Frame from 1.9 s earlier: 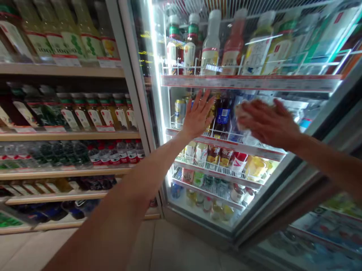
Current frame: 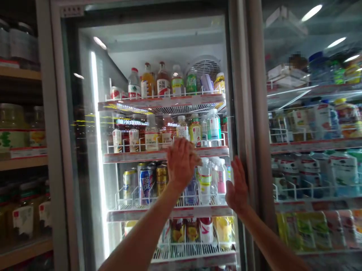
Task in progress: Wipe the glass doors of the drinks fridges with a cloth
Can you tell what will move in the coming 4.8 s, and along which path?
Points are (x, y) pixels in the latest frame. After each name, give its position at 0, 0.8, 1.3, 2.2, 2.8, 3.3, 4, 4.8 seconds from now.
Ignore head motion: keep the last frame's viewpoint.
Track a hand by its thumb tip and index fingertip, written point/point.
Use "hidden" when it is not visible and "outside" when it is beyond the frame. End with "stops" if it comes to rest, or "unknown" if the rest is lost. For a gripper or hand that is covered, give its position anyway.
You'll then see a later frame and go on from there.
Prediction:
small whitish wiping cloth: (187, 154) (172, 128) (148, 130) (150, 145) (146, 154) (160, 167) (113, 180) (132, 200)
left hand: (191, 156)/(190, 142) (183, 132)/(181, 120) (165, 128)/(159, 116) (165, 147)/(160, 134) (159, 158)/(151, 144) (159, 168)/(157, 154) (133, 180)/(127, 166) (143, 204)/(143, 191)
right hand: (229, 181)/(234, 163) (218, 152)/(225, 133) (208, 151)/(211, 134) (209, 151)/(210, 135) (188, 161)/(188, 145) (183, 163)/(182, 146) (182, 166)/(179, 151) (179, 195)/(172, 181)

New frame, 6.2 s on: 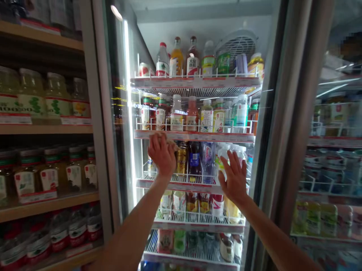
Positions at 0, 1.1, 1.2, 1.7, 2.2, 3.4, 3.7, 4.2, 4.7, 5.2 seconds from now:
small whitish wiping cloth: (163, 146) (202, 143) (176, 125) (160, 111) (156, 104) (195, 162) (179, 163) (188, 188) (175, 169) (147, 137)
left hand: (176, 151)/(173, 139) (199, 148)/(206, 138) (185, 131)/(185, 119) (173, 113)/(168, 99) (167, 103)/(161, 90) (192, 170)/(195, 156) (178, 171)/(175, 157) (183, 190)/(188, 181) (177, 175)/(181, 166) (166, 143)/(161, 130)
right hand: (220, 171)/(220, 157) (219, 149)/(221, 133) (220, 147)/(222, 131) (220, 138)/(222, 119) (220, 127)/(222, 109) (219, 136)/(219, 118) (222, 158)/(222, 141) (221, 159)/(219, 146) (218, 162)/(217, 149) (215, 166)/(214, 155)

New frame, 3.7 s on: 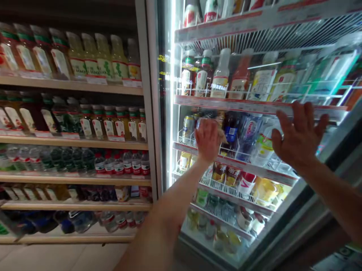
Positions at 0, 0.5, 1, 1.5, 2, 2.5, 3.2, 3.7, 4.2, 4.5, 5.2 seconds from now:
small whitish wiping cloth: (214, 132) (219, 157) (209, 136) (187, 99) (199, 88) (208, 74) (300, 96) (294, 80) (282, 84) (274, 106) (271, 140)
left hand: (212, 139)/(211, 125) (214, 157)/(221, 150) (210, 142)/(217, 133) (204, 107)/(201, 91) (209, 96)/(206, 81) (217, 81)/(215, 63) (301, 104)/(324, 92) (291, 104)/(314, 91) (281, 111)/(301, 96) (270, 121)/(289, 110) (266, 135)/(286, 127)
right hand: (273, 131)/(281, 109) (270, 134)/(274, 117) (264, 136)/(271, 119) (259, 140)/(264, 125) (260, 140)/(263, 124) (258, 141)/(263, 125) (317, 130)/(352, 106) (316, 130)/(351, 106) (321, 130)/(361, 105) (320, 130)/(358, 105) (305, 130)/(334, 107)

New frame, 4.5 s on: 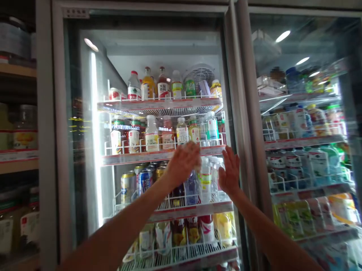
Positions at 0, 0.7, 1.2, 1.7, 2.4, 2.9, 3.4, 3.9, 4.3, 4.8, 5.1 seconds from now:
small whitish wiping cloth: (192, 155) (201, 182) (194, 170) (176, 147) (198, 200) (179, 175) (178, 172) (178, 192) (164, 176) (180, 189) (147, 186)
left hand: (194, 167)/(201, 156) (197, 178)/(205, 168) (194, 174)/(201, 163) (184, 163)/(189, 151) (193, 203)/(202, 191) (183, 189)/(190, 178) (181, 186)/(186, 173) (176, 197)/(180, 184) (165, 183)/(167, 169) (176, 195)/(180, 182) (155, 193)/(153, 178)
right hand: (220, 167)/(225, 151) (214, 169)/(217, 153) (212, 170)/(213, 155) (213, 169)/(211, 155) (214, 169)/(210, 156) (214, 168)/(210, 156) (195, 177)/(190, 164) (196, 178)/(191, 166) stops

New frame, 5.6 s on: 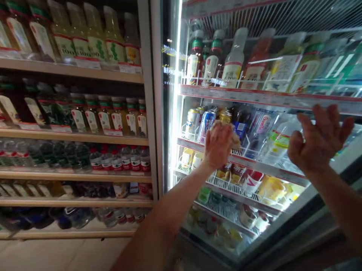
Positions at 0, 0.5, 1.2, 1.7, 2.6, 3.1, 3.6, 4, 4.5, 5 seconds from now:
small whitish wiping cloth: (226, 136) (218, 150) (255, 128) (292, 154) (260, 157) (354, 140) (307, 124) (293, 117) outside outside
left hand: (223, 142)/(226, 128) (211, 150)/(217, 138) (245, 137)/(246, 113) (228, 143)/(225, 121) unknown
right hand: (293, 134)/(299, 114) (292, 131)/(295, 114) (244, 142)/(247, 124) (278, 163)/(291, 147) (264, 166)/(267, 150) (300, 150)/(325, 132) (289, 137)/(305, 116) (290, 128)/(304, 106) (323, 111)/(343, 84) (334, 83)/outside

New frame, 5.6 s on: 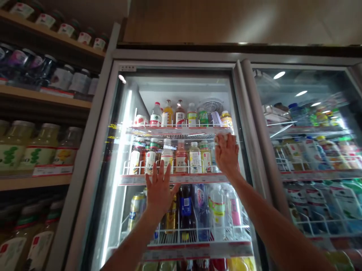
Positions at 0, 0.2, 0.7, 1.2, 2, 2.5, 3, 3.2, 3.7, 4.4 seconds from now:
small whitish wiping cloth: (223, 142) (192, 148) (187, 137) (170, 131) (111, 166) (152, 180) (183, 195) (202, 171) (231, 215) (221, 201)
left hand: (178, 181)/(170, 164) (174, 178)/(166, 162) (151, 169)/(140, 153) (143, 170)/(125, 154) (94, 178)/(80, 165) (123, 192)/(116, 174) (165, 210)/(156, 187) (168, 211)/(157, 189) (172, 225)/(162, 199) (168, 238)/(163, 211)
right hand: (211, 149)/(212, 138) (198, 152)/(195, 140) (183, 146)/(180, 135) (164, 143)/(159, 132) (112, 180)/(103, 177) (155, 194)/(144, 185) (188, 199)/(176, 191) (201, 192)/(192, 181) (231, 219)/(220, 208) (222, 227)/(211, 214)

